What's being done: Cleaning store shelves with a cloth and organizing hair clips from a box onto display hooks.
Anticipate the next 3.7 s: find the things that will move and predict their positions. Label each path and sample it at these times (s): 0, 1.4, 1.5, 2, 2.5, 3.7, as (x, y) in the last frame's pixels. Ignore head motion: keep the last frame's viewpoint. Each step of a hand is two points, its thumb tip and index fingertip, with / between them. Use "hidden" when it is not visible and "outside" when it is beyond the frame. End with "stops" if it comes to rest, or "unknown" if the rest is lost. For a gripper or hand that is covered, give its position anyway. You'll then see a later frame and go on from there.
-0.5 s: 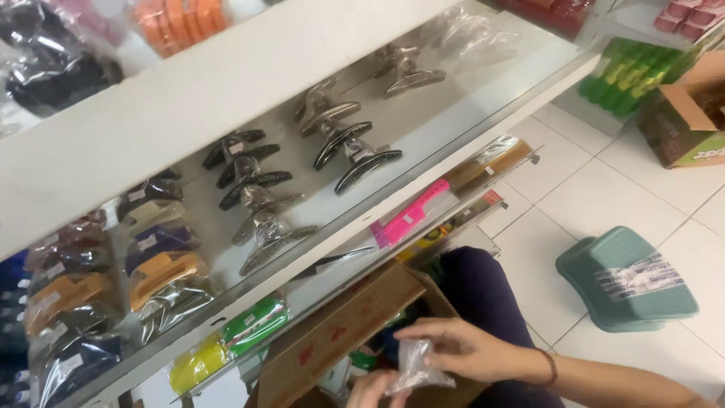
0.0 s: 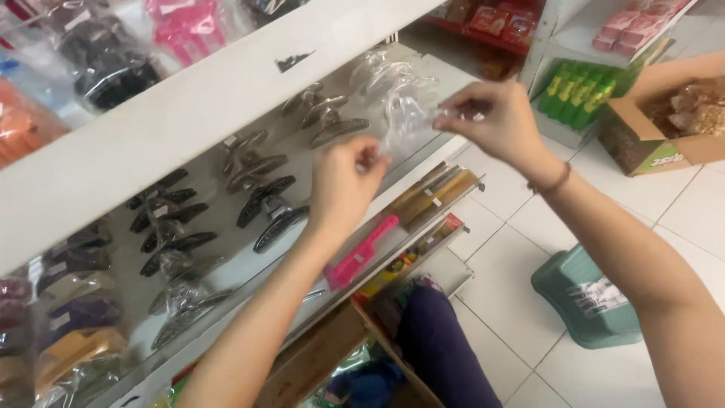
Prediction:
clear hair clip in plastic wrap: (406, 122) hidden hidden hidden hidden (407, 96)
clear hair clip in plastic wrap: hidden hidden hidden hidden outside (406, 157)
left hand: (386, 162)/(380, 151) outside outside outside outside (393, 198)/(389, 176)
right hand: (438, 127)/(442, 113) (378, 406)/(367, 392) outside outside outside (440, 164)/(437, 145)

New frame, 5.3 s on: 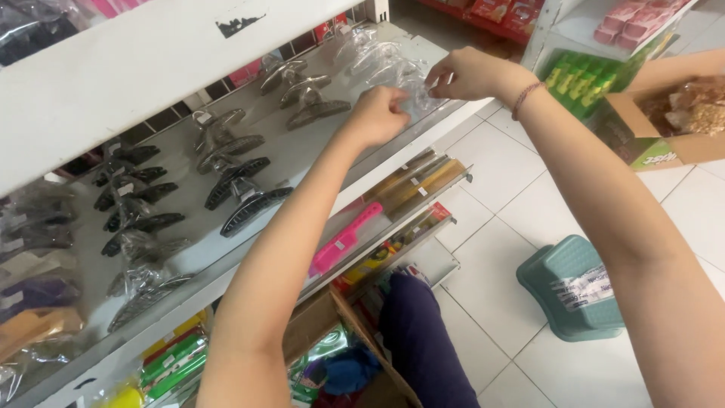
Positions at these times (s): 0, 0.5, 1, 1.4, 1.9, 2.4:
blue cloth: (350, 369) (350, 369) (369, 373) (333, 395) outside outside
left hand: (405, 119)/(407, 94) (306, 395)/(309, 374) (371, 400)/(353, 358) outside/(316, 396) outside outside

